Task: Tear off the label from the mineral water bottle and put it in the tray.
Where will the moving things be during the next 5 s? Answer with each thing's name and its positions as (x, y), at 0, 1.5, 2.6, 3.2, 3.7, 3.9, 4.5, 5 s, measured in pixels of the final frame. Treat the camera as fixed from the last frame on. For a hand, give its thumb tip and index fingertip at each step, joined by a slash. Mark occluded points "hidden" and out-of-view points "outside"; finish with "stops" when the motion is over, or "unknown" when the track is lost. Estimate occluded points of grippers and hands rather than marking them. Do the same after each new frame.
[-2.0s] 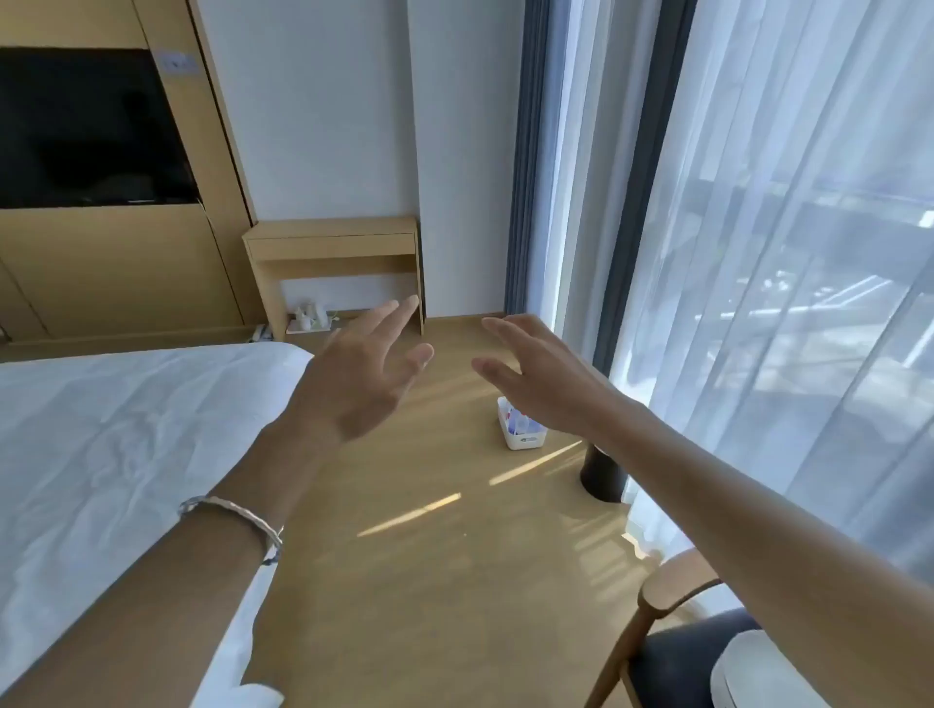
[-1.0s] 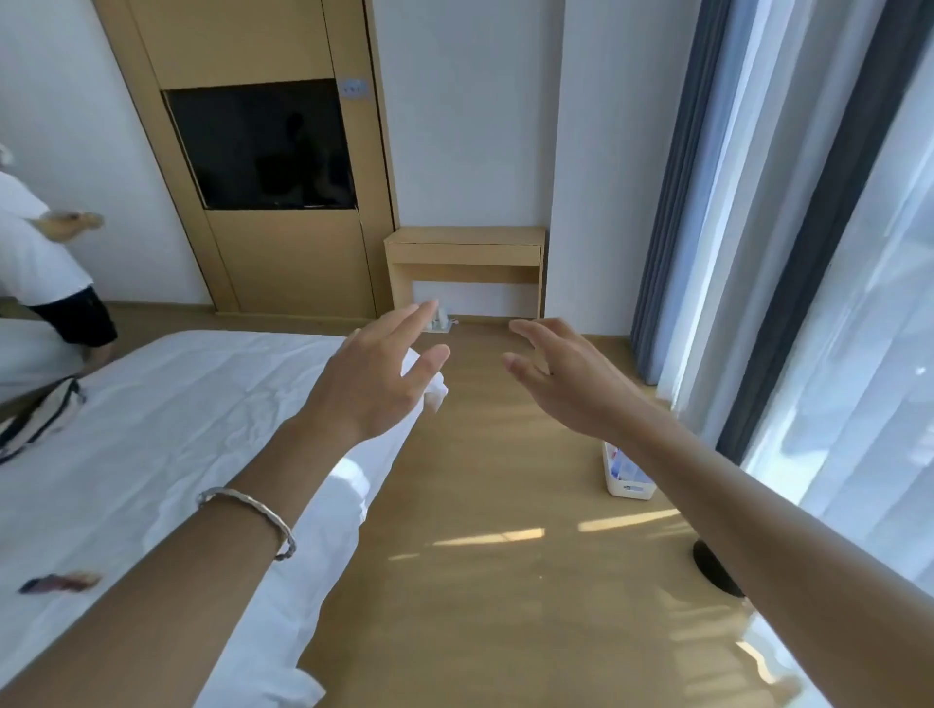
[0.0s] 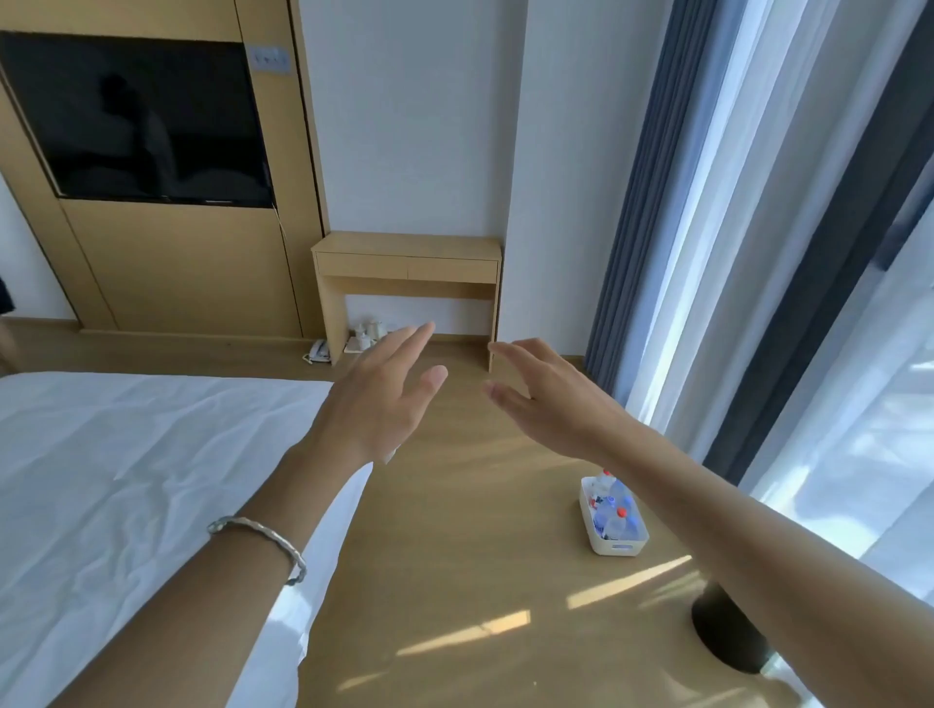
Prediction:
left hand: (438, 360)/(431, 314) (519, 229)/(520, 214) (657, 278)/(668, 273) (658, 331)/(674, 332) (632, 401)/(646, 401) (616, 426)/(628, 425) (599, 468)/(626, 466) (599, 467)/(627, 467)
right hand: (483, 377)/(487, 333) (535, 243)/(542, 234) (673, 284)/(687, 287) (666, 341)/(678, 351) (641, 420)/(650, 428) (629, 444)/(637, 451) (611, 468)/(620, 471) (601, 468)/(605, 472)

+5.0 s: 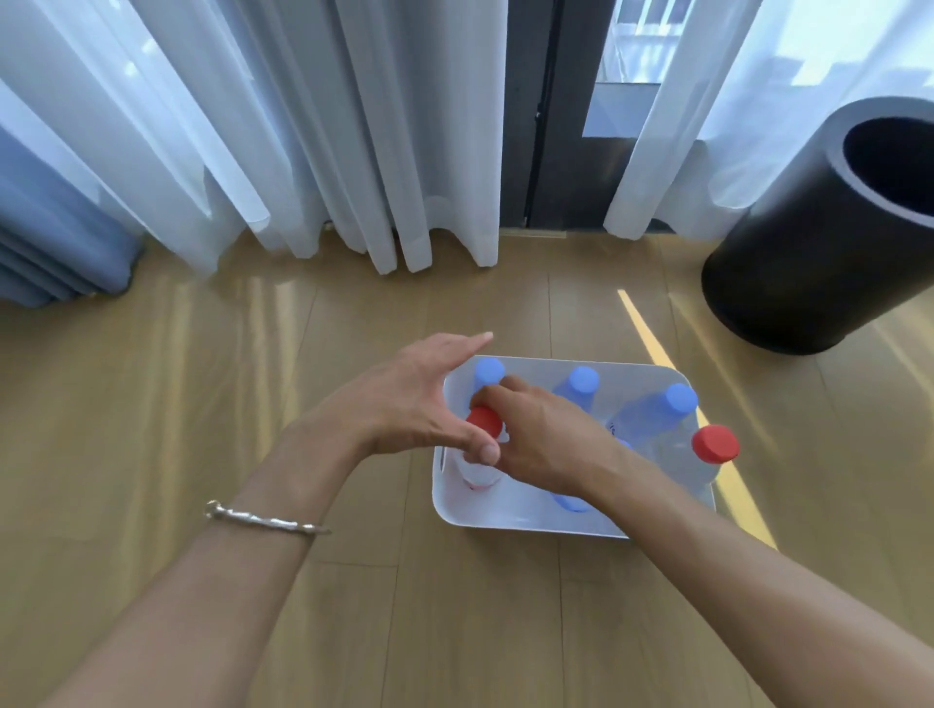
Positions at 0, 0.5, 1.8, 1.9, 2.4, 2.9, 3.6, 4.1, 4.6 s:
clear water bottle with red cap: (479, 457) (486, 454) (601, 264) (617, 258) (633, 247) (647, 247) (639, 239) (621, 234) (614, 246)
red and white bottle label: (479, 480) (480, 490) (590, 353) (601, 322) (610, 317) (619, 299) (599, 290) (584, 288) (595, 326)
left hand: (500, 461)/(497, 328) (500, 451)/(470, 346) (684, 288)/(582, 189) (714, 371)/(608, 209) (652, 402)/(634, 223) (670, 380)/(668, 265) (578, 253)/(591, 267) (495, 229)/(553, 268) (644, 301)/(591, 319)
right hand: (471, 438)/(479, 421) (469, 402)/(487, 384) (645, 236)/(569, 267) (655, 233)/(581, 255) (657, 211)/(614, 247) (671, 190)/(605, 241) (660, 191)/(616, 243) (663, 188)/(610, 237) (650, 209)/(591, 263)

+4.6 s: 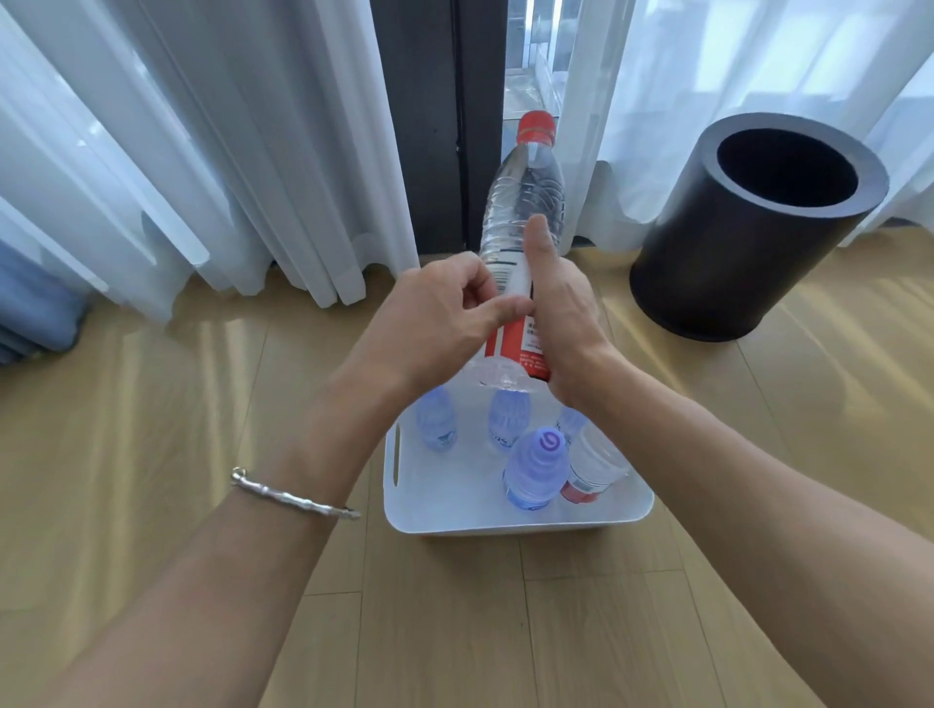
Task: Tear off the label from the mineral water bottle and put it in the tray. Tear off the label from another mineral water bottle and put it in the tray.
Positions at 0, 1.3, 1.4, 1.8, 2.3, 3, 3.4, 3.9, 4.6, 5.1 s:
clear water bottle with red cap: (520, 251) (518, 262) (497, 270) (423, 309) (441, 357) (368, 304) (355, 308) (390, 385) (422, 434) (409, 467)
red and white bottle label: (514, 324) (488, 336) (488, 340) (444, 392) (441, 430) (487, 460) (491, 500) (467, 493) (491, 480) (451, 475)
left hand: (529, 288)/(487, 309) (410, 203)/(429, 232) (479, 195)/(476, 228) (477, 233)/(463, 276) (493, 294)/(481, 289) (410, 256)/(372, 262) (400, 265)/(352, 262) (446, 371)/(408, 334) (455, 461)/(440, 388) (451, 460)/(435, 390)
right hand: (524, 210)/(496, 266) (511, 223)/(469, 265) (497, 227)/(459, 263) (419, 318)/(430, 303) (473, 414)/(464, 390) (491, 445)/(505, 440) (478, 462)/(469, 458) (446, 456)/(418, 471) (466, 546)/(458, 549) (440, 522)/(441, 515)

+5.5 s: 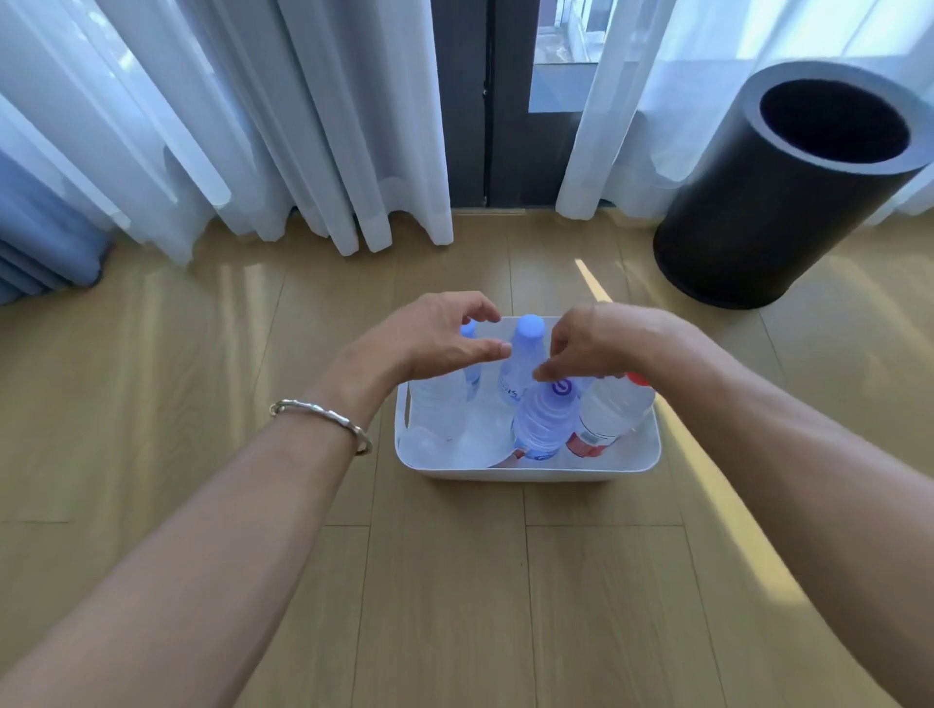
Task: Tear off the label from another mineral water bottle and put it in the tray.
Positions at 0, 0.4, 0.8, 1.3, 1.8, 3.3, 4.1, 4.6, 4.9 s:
purple-tinted water bottle: (546, 418) (549, 425) (563, 363) (570, 329) (607, 279) (581, 293) (570, 275) (565, 315) (526, 364)
blue bottle label: (539, 445) (541, 449) (557, 411) (571, 389) (576, 331) (546, 367) (558, 425) (529, 443) (525, 451)
left hand: (511, 344)/(504, 317) (520, 340)/(519, 328) (513, 309)/(530, 295) (589, 408)/(555, 321) (609, 345)/(571, 296) (485, 274)/(494, 277) (490, 294)/(487, 320) (486, 396)/(498, 394) (468, 433)/(477, 436)
right hand: (532, 374)/(562, 365) (534, 389)/(552, 377) (538, 298)/(598, 291) (549, 256)/(612, 233) (606, 143)/(629, 163) (544, 210)/(521, 225) (535, 216)/(536, 218) (517, 263)/(529, 259) (493, 331)/(515, 327)

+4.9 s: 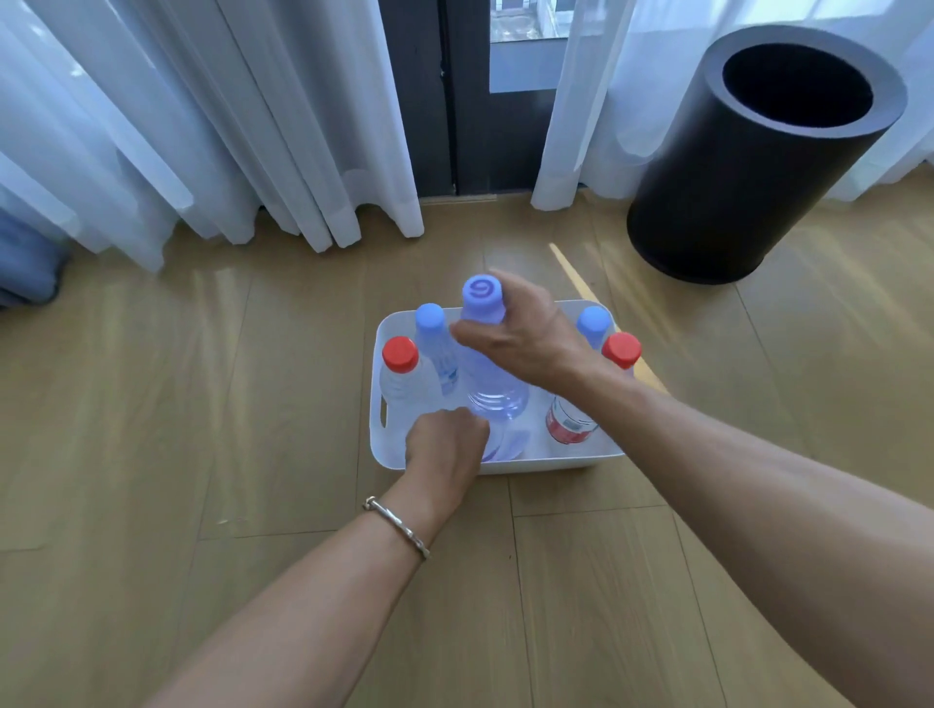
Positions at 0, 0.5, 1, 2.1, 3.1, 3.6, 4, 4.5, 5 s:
purple-tinted water bottle: (490, 355) (489, 403) stops
clear water bottle with red cap: (588, 394) (588, 394) (588, 394) (596, 372) (443, 148) (534, 101) (557, 130) (554, 133) (552, 152)
red and white bottle label: (569, 423) (569, 423) (569, 423) (590, 417) (466, 248) (517, 175) (531, 195) (535, 202) (533, 214)
left hand: (446, 428)/(456, 430) (487, 442)/(466, 442) (496, 407)/(474, 416) (537, 311)/(519, 254) (450, 126)/(412, 112) (570, 251)/(490, 115) (548, 254)/(518, 148) (525, 233)/(516, 168) (516, 231)/(507, 178)
right hand: (460, 322)/(481, 316) (464, 380)/(490, 372) (456, 345)/(470, 333) (565, 322)/(590, 309) (477, 143)/(422, 186) (558, 108)/(493, 150) (567, 121)/(512, 168) (558, 127)/(516, 171) (546, 135)/(514, 183)

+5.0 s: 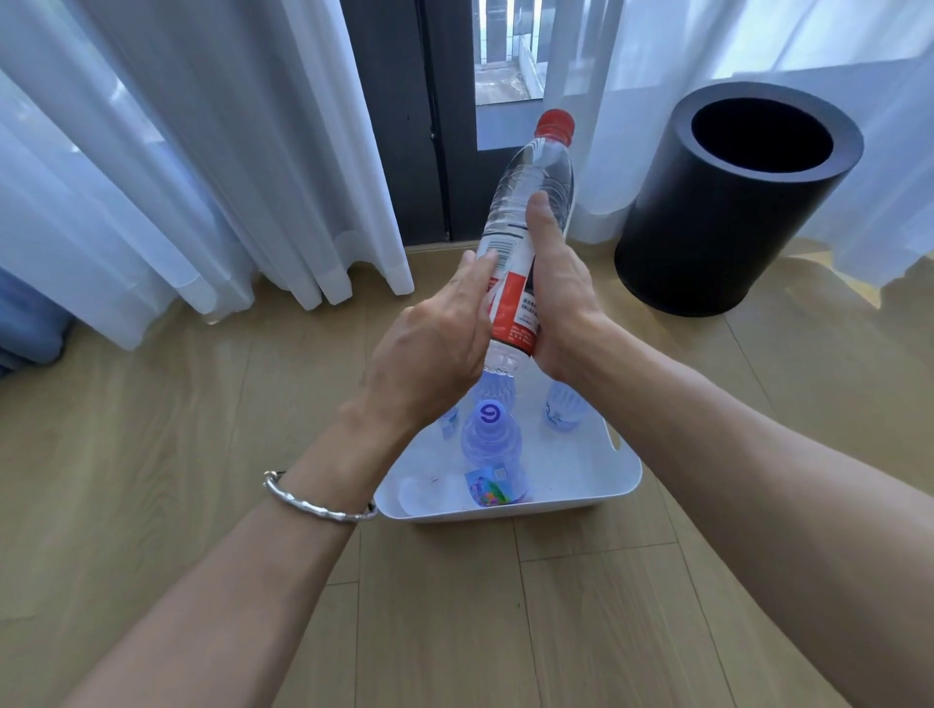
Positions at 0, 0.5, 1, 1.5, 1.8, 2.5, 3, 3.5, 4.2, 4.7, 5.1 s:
clear water bottle with red cap: (524, 238) (522, 238) (507, 247) (532, 247) (521, 243) (450, 285) (409, 293) (409, 305) (331, 237) (341, 226) (382, 240)
red and white bottle label: (511, 292) (504, 292) (497, 308) (469, 281) (454, 294) (473, 369) (415, 387) (431, 384) (496, 368) (524, 369) (543, 455)
left hand: (501, 291)/(491, 241) (528, 296)/(472, 310) (490, 278)/(465, 308) (386, 236)/(401, 264) (361, 272)/(378, 281) (494, 219)/(437, 233) (447, 249)/(446, 229) (437, 250)/(426, 237) (374, 165)/(313, 163) (373, 137)/(302, 136) (433, 204)/(372, 183)
right hand: (526, 200)/(499, 241) (509, 204)/(493, 246) (494, 214)/(485, 253) (572, 197)/(512, 227) (557, 197)/(490, 232) (444, 270)/(431, 292) (451, 252)/(413, 302) (445, 334)/(441, 349) (541, 355)/(546, 363) (592, 395)/(591, 401) (585, 429)/(585, 426)

